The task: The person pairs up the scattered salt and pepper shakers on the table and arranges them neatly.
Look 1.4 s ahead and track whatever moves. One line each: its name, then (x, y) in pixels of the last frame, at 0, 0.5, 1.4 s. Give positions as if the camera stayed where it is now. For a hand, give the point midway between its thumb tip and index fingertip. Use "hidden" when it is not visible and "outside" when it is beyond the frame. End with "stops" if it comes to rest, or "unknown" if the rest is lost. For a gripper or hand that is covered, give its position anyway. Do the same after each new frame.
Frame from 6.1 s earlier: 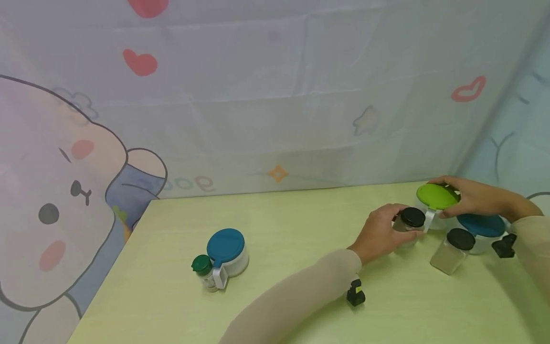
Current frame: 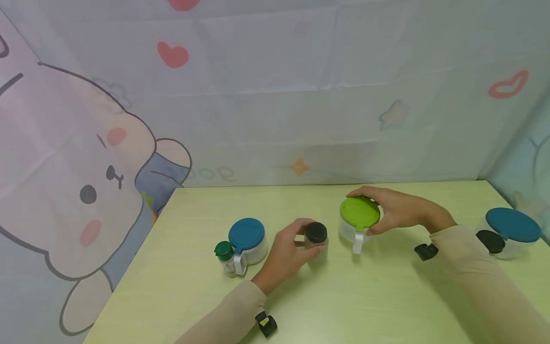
white seasoning jar with lime green lid: (358, 221) (349, 225) (336, 234)
right hand: (350, 212) (341, 217) (329, 225)

